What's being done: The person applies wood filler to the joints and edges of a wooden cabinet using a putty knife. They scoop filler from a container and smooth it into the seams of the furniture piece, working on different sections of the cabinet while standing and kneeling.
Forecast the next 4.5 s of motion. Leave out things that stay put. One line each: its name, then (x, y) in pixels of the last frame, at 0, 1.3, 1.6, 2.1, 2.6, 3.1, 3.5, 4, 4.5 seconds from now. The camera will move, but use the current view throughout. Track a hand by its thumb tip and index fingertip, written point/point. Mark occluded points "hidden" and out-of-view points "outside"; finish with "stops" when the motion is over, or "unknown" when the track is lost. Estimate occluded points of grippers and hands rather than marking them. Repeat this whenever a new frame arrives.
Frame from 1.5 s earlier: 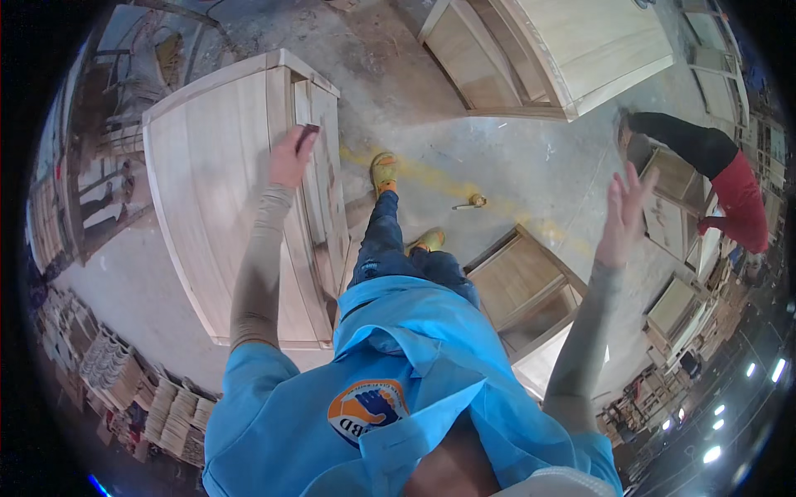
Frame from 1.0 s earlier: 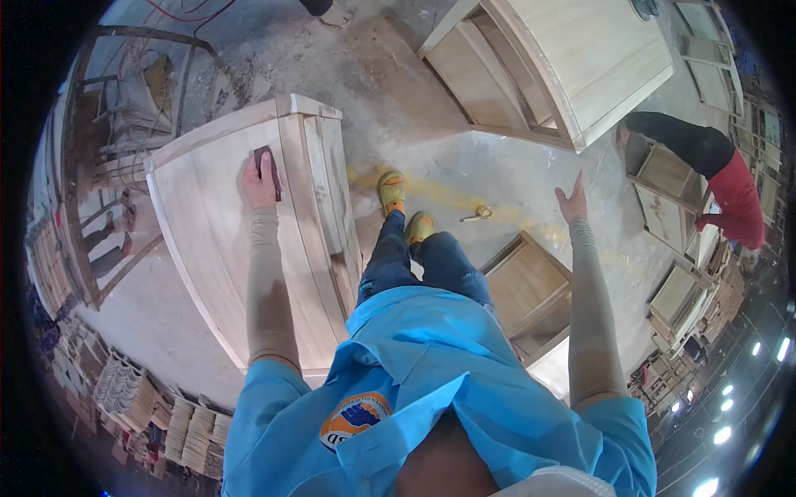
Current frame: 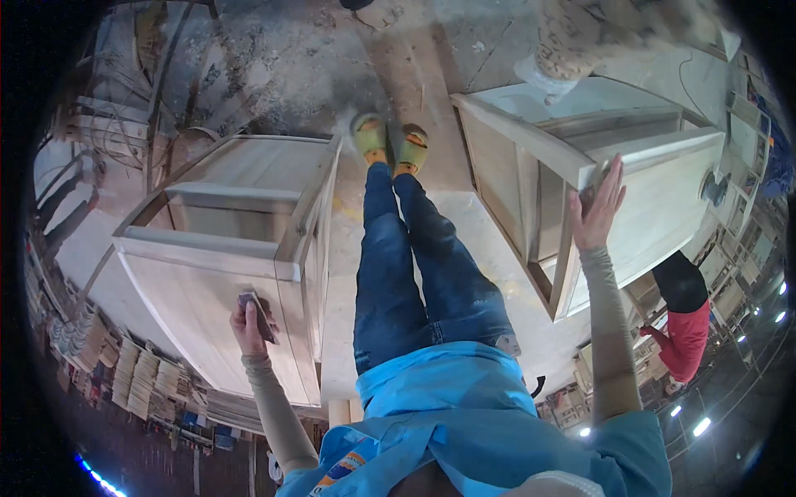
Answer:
dark red sandpaper pad: (257, 317) (250, 320) (252, 318) (250, 312) (259, 287) (458, 187) (482, 156) (495, 163) (491, 163)
left hand: (250, 301)/(258, 300) (236, 303)/(248, 302) (236, 300)/(249, 301) (233, 297)/(244, 292) (258, 270)/(265, 264) (463, 194)/(475, 177) (490, 163)/(496, 153) (504, 167)/(510, 160) (500, 168)/(507, 159)
right hand: (571, 190)/(620, 162) (565, 184)/(618, 163) (571, 187)/(626, 167) (590, 185)/(633, 173) (657, 167)/(671, 166) (659, 168)/(672, 165) (665, 169)/(675, 166) stops

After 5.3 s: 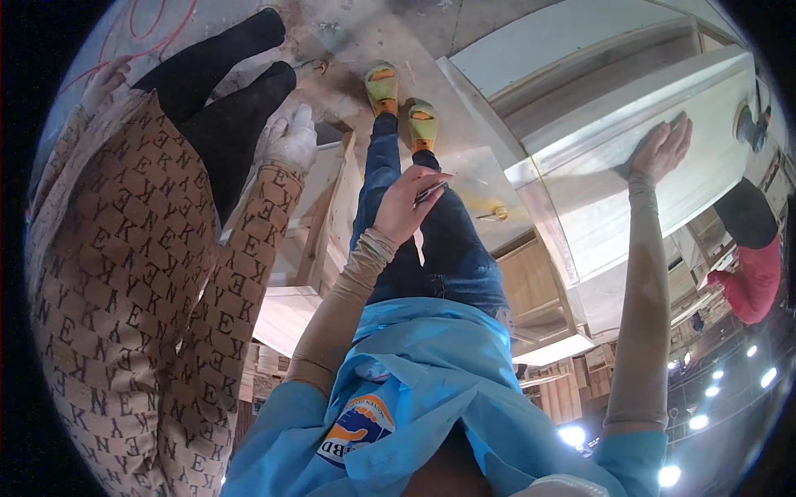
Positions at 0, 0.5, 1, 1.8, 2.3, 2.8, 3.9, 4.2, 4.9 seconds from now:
dark red sandpaper pad: (429, 191) (437, 203) (440, 216) (426, 217) (413, 212) (396, 229) (364, 262) (373, 274) (426, 308)
left hand: (439, 191)/(447, 179) (452, 204)/(448, 182) (449, 219)/(440, 217) (435, 220)/(430, 216) (420, 217)/(419, 207) (401, 233)/(399, 226) (370, 261)/(366, 254) (376, 275)/(372, 268) (430, 308)/(425, 304)
right hand: (666, 124)/(684, 114) (658, 113)/(680, 105) (651, 129)/(675, 123) (613, 153)/(642, 147) (613, 155)/(641, 148) (619, 145)/(647, 140) (470, 272)/(478, 262) (461, 280)/(470, 269) (477, 292)/(484, 284)

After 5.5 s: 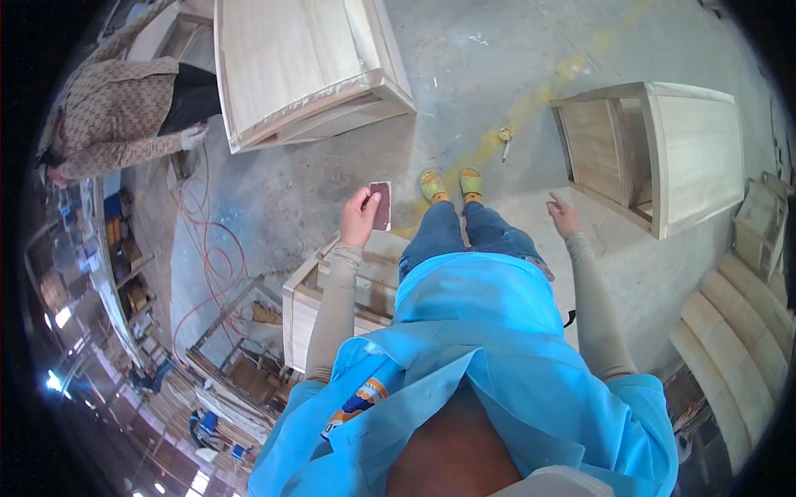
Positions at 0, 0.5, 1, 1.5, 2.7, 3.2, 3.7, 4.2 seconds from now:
dark red sandpaper pad: (379, 206) (349, 166) (455, 121) (494, 138) (447, 12) outside outside outside
unfinished wooden cabinet: (653, 152) (653, 152) (668, 154) (666, 144) (671, 151) (670, 142) (664, 129) (666, 132)
left hand: (377, 195)/(373, 201) (346, 149)/(355, 151) (450, 99)/(454, 105) (495, 124)/(487, 131) (449, 3)/(446, 12) outside outside outside
right hand: (549, 207)/(552, 194) (582, 206)/(576, 202) (657, 197)/(635, 187) (654, 171)/(635, 176) (644, 139)/(625, 146) (648, 126)/(630, 133) (647, 123)/(629, 131) (648, 138)/(630, 142)

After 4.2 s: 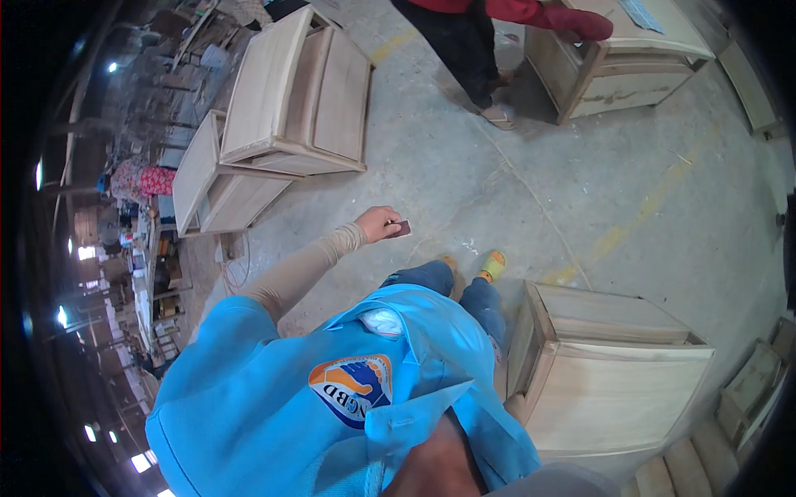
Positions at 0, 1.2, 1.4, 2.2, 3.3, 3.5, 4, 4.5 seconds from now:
dark red sandpaper pad: (397, 229) (446, 135) (509, 207) (549, 278) (389, 129) (355, 138) (330, 136) (314, 121)
unfinished wooden cabinet: (609, 373) (607, 366) (597, 378) (573, 386) (489, 350) (462, 343) (420, 313) (410, 279)
left hand: (398, 230)/(396, 227) (461, 135)/(458, 137) (523, 209)/(525, 214) (564, 277)/(563, 275) (398, 127)/(402, 130) (361, 135)/(365, 138) (339, 135)/(338, 137) (322, 120)/(322, 123)
right hand: (556, 402)/(547, 392) (516, 359)/(525, 342) (504, 365)/(513, 348) (516, 352)/(521, 348) (444, 311)/(456, 304) (424, 301)/(437, 294) (384, 286)/(397, 284) (392, 280)/(412, 273)

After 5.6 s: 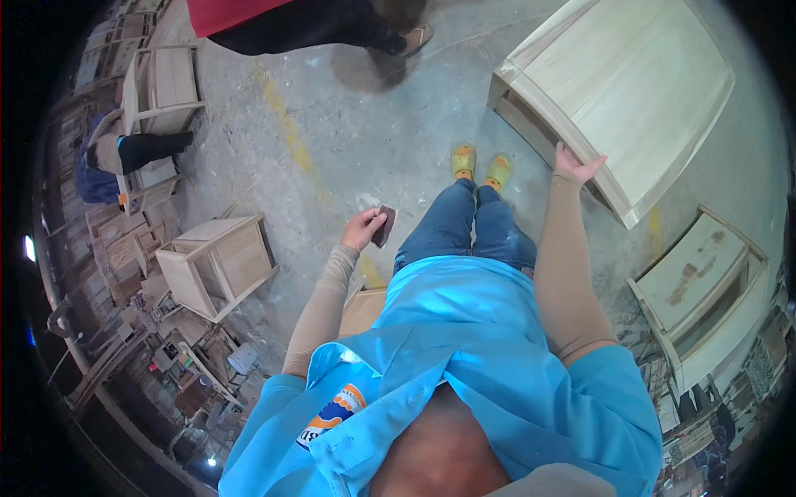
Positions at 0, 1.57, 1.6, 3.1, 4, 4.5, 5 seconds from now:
dark red sandpaper pad: (383, 226) (683, 292) (685, 285) (697, 242) (693, 243) (693, 238) (707, 209)
unfinished wooden cabinet: (616, 102) (606, 63) stops
narrow putty knife: (657, 143) (657, 143) (657, 143) (642, 136) hidden hidden hidden
small container of wood filler: (647, 137) (647, 137) (647, 137) (647, 137) (644, 136) (646, 135) (723, 194)
left hand: (382, 218)/(386, 218) (663, 235)/(659, 235) (668, 235)/(664, 236) (647, 139)/(641, 137) (638, 144)/(636, 127) (644, 141)/(637, 130) (715, 204)/(714, 186)
right hand: (607, 155)/(589, 141) (678, 293)/(674, 286) (680, 286)/(676, 279) (694, 242)/(693, 234) (690, 245)/(688, 235) (693, 240)/(689, 230) (709, 202)/(699, 201)

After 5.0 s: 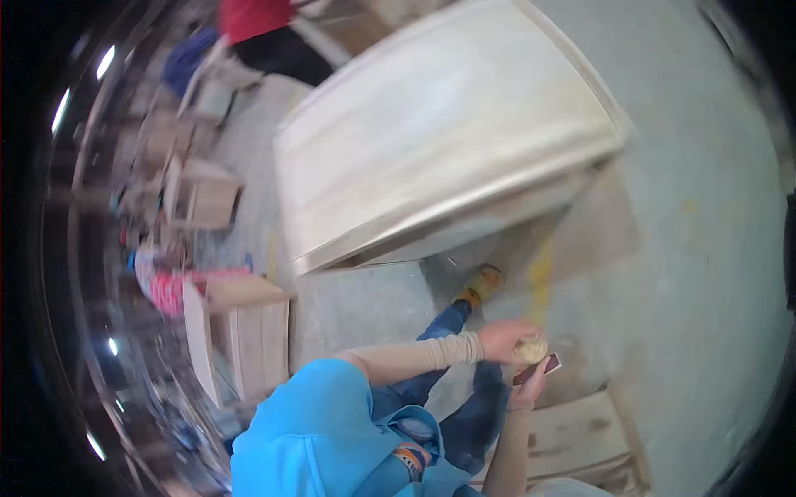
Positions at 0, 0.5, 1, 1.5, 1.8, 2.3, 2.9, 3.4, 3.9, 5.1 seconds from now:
dark red sandpaper pad: (537, 369) (457, 403) (314, 362) (286, 271) (305, 219) (314, 189) (317, 168) (311, 166) stops
narrow putty knife: hidden (315, 408) (173, 340) (174, 296) (185, 263) (190, 195) (241, 178) (285, 175) (294, 170) (293, 175)
small container of wood filler: (531, 348) (448, 396) (283, 350) (255, 250) (281, 195) (297, 168) (300, 147) (292, 149) stops
left hand: (521, 359)/(536, 334) (367, 402)/(378, 367) (204, 331)/(213, 321) (207, 293)/(215, 287) (220, 266)/(226, 260) (222, 204)/(222, 200) (270, 186)/(271, 181) (306, 178)/(306, 172) (311, 171)/(314, 170) (313, 170)/(317, 172)
right hand: (541, 359)/(532, 353) (496, 375)/(467, 360) (312, 339)/(304, 320) (279, 229)/(274, 230) (308, 176)/(296, 181) (328, 158)/(312, 157) (323, 141)/(317, 135) (303, 143)/(307, 135) stops

